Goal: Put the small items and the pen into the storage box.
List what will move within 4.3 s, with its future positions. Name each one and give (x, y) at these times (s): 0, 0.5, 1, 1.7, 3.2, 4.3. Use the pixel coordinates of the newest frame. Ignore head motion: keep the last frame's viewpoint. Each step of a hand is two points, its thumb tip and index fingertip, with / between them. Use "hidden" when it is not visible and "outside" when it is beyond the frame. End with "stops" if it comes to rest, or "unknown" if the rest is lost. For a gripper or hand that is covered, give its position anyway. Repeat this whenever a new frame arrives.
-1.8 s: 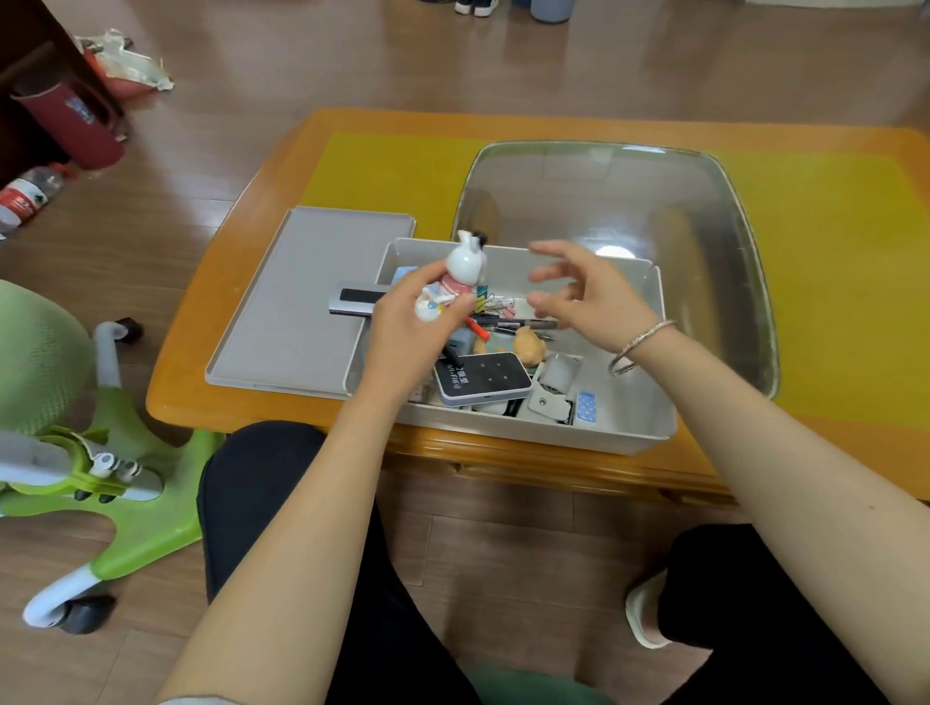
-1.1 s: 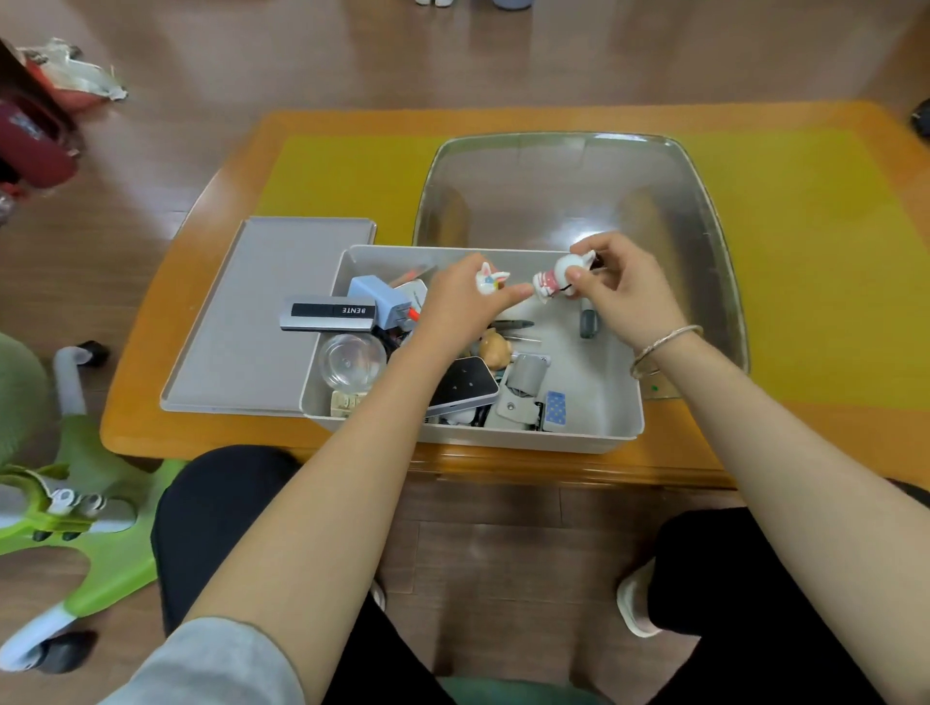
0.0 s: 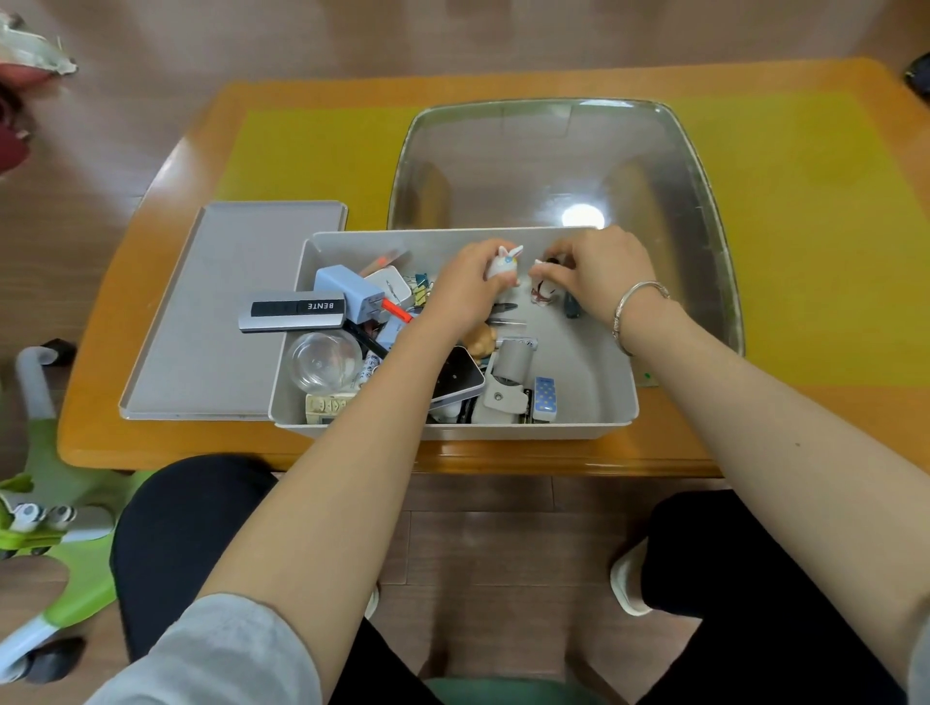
white rabbit figurine with colorful trim: (503, 265) (507, 278) (501, 271) (525, 271) stops
left hand: (511, 274)/(513, 254) (513, 275)/(506, 275) (505, 274)/(505, 255) (517, 281)/(515, 253) (539, 294)/(545, 286) (538, 326)/(544, 316)
right hand: (531, 263)/(551, 261) (551, 262)/(550, 254) (559, 251)/(562, 250) (555, 255)/(558, 246) (589, 250)/(571, 244) (584, 249)/(566, 250)

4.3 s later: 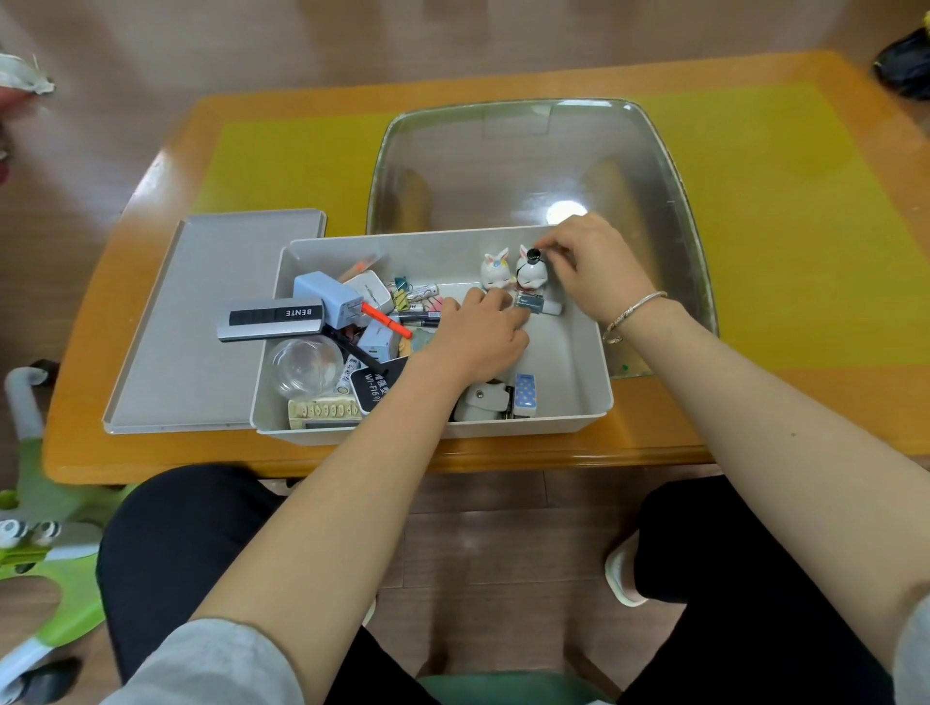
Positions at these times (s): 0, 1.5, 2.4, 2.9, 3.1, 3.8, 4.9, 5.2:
white rabbit figurine with colorful trim: (496, 270) (503, 271) (516, 268) stops
left hand: (515, 323)/(522, 313) (487, 285)/(493, 251) (505, 305)/(515, 258) (501, 306)/(513, 258) (498, 306)/(513, 255) (542, 340)/(548, 314) (501, 266)/(498, 249) (500, 266)/(501, 250)
right hand: (556, 246)/(540, 247) (553, 255)/(542, 243) (552, 245)/(551, 244) (548, 252)/(548, 242) (556, 263)/(557, 233) (574, 264)/(570, 226) (552, 252)/(546, 242) (562, 250)/(548, 245)

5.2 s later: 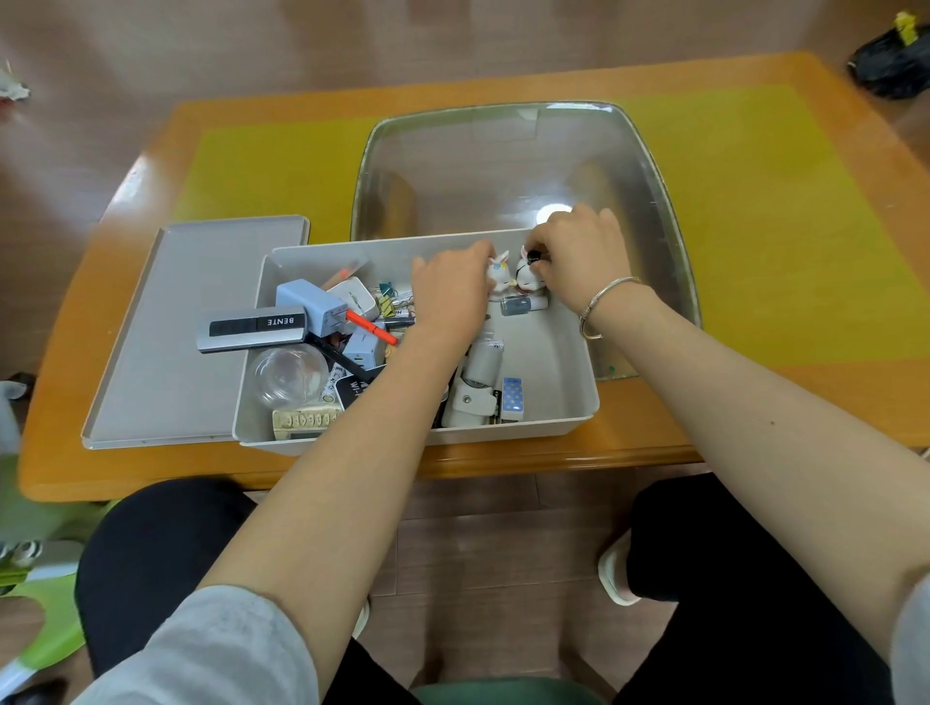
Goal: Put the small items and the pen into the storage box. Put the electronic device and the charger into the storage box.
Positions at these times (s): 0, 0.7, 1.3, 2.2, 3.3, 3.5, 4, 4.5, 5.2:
black and silver electronic device: (357, 388) (357, 388) (357, 388) (357, 388) (464, 336) (507, 284) (530, 270) (532, 274) (541, 266)
black and silver BENTE stapler: (253, 330) (253, 330) (253, 330) (246, 347) (314, 395) (301, 461) stops
light blue charger: (311, 307) (311, 307) (311, 307) (311, 307) (311, 307) (281, 308) (329, 323) stops
gray and clear pen: (437, 325) (437, 325) (437, 325) (437, 325) (437, 325) (437, 325) hidden hidden (399, 324)
gray-white plastic holder: (477, 384) (477, 384) (477, 384) (477, 384) (477, 384) (477, 384) (499, 391) (495, 396) (512, 382)
left hand: (485, 271)/(485, 254) (473, 273)/(470, 258) (528, 331)/(528, 327) (363, 306)/(324, 260) (350, 331)/(365, 349) (393, 335)/(402, 322) (536, 370)/(498, 319) (527, 371)/(508, 342) (544, 382)/(524, 340)
right hand: (546, 253)/(533, 248) (549, 258)/(556, 226) (564, 291)/(574, 303) (562, 271)/(578, 238) (485, 360)/(501, 308) (508, 309)/(538, 265) (520, 290)/(549, 259) (520, 299)/(547, 265) (523, 289)/(554, 254)

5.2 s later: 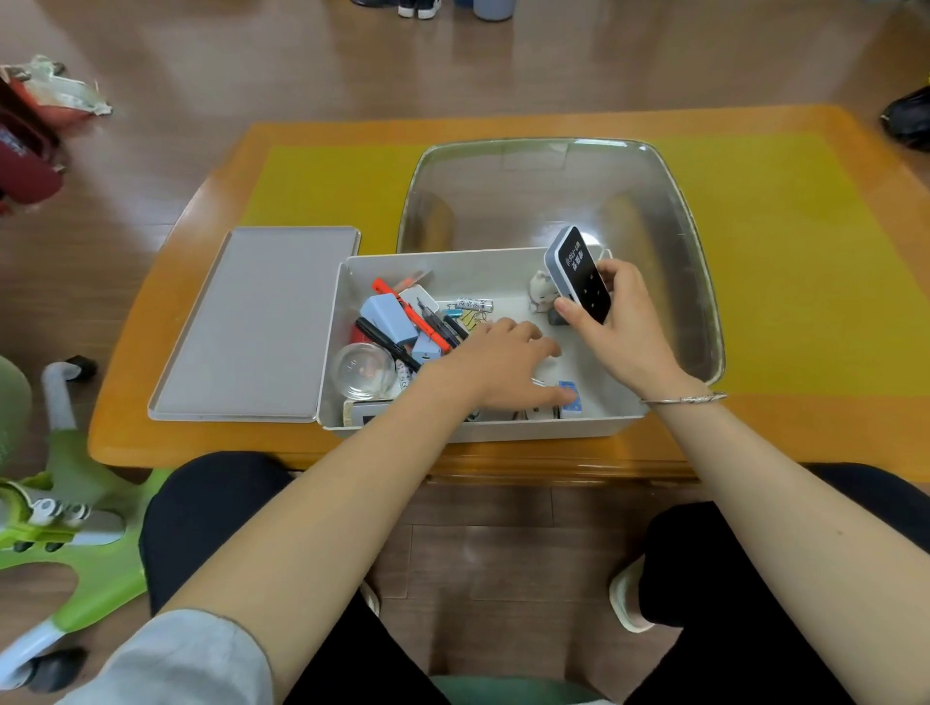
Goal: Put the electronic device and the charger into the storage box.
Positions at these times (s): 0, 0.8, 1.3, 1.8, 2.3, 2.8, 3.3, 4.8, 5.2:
black and silver electronic device: (578, 276) (563, 298) (564, 343) (554, 355) (554, 340) (560, 338) (553, 342) stops
tan animal figurine in blue shirt: hidden hidden hidden hidden hidden hidden hidden (526, 328) (561, 295)
gray-white plastic holder: (543, 381) hidden hidden hidden hidden hidden hidden (519, 405) (519, 405)
left hand: (571, 388)/(553, 350) (558, 400)/(534, 380) (549, 394)/(522, 373) (551, 394)/(540, 356) (553, 398)/(545, 367) (562, 400)/(552, 354) (566, 398)/(546, 357) (391, 338)/(365, 308) (474, 306)/(488, 279)
right hand: (557, 300)/(587, 271) (551, 330)/(573, 274) (569, 363)/(572, 320) (590, 359)/(578, 352) (602, 350)/(584, 357) (574, 380)/(572, 361) (573, 383)/(575, 355) (556, 343)/(528, 305) (571, 325)/(576, 281)

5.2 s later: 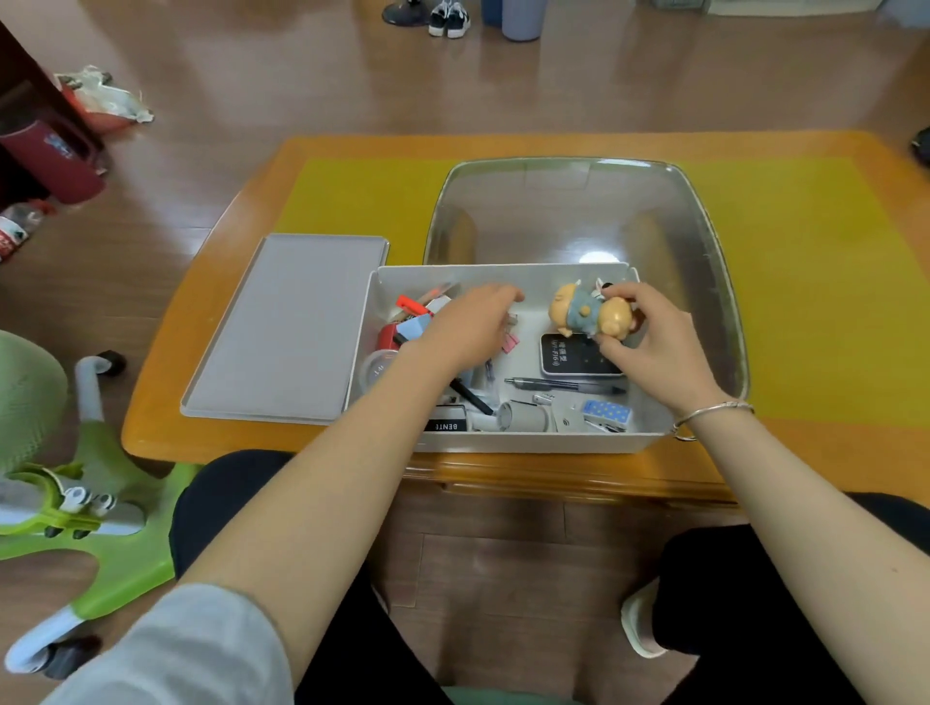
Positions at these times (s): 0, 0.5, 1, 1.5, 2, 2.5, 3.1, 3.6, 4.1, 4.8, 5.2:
tan animal figurine in blue shirt: (590, 311) (598, 309) (597, 312) (600, 311) (599, 313) (599, 313) (581, 310) (511, 311) (514, 319) (521, 323) (521, 323)
teal binder clip: (481, 323) (481, 323) (481, 323) (511, 340) (538, 357) (524, 388) stops
left hand: (499, 318)/(514, 292) (506, 357)/(509, 341) (502, 354)/(504, 366) (499, 331)/(504, 322) (536, 366)/(543, 352) (530, 357)/(525, 355) (519, 360)/(522, 354) (503, 357)/(485, 351) (501, 350)/(486, 337) (537, 361)/(518, 319) (531, 365)/(518, 316)
right hand: (596, 341)/(602, 298) (594, 338)/(603, 300) (594, 336)/(605, 298) (594, 337)/(604, 299) (596, 335)/(606, 298) (595, 336)/(606, 299) (596, 334)/(598, 300) (532, 322)/(525, 287) (553, 317)/(540, 298) (564, 378)/(574, 347) (567, 373)/(571, 344)

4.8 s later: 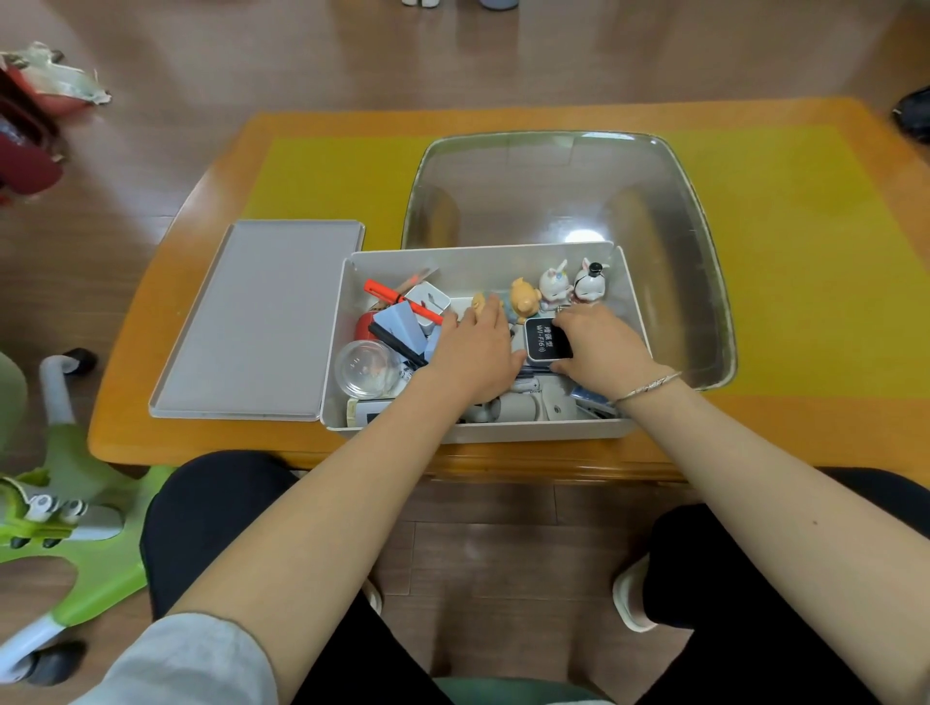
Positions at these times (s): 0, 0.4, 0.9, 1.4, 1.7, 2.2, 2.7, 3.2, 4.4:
small blue patterned box: (590, 397) (590, 397) (590, 397) (590, 397) (590, 397) (578, 389) (460, 299) stops
gray-white plastic holder: (532, 403) (532, 403) (532, 403) (532, 403) (532, 403) (532, 403) (532, 403) (516, 396) (503, 377)
left hand: (523, 347)/(502, 303) (517, 351)/(502, 300) (513, 358)/(502, 363) (529, 348)/(502, 320) (523, 357)/(506, 325) (424, 353)/(425, 325) (417, 363)/(406, 325) (415, 365)/(399, 329) (412, 360)/(395, 331)
right hand: (550, 363)/(560, 331) (553, 357)/(557, 328) (556, 355)/(555, 328) (559, 353)/(559, 325) (568, 353)/(561, 328) (583, 388)/(583, 383) (478, 312)/(482, 269) (523, 415)/(503, 379) (515, 394)/(506, 363)

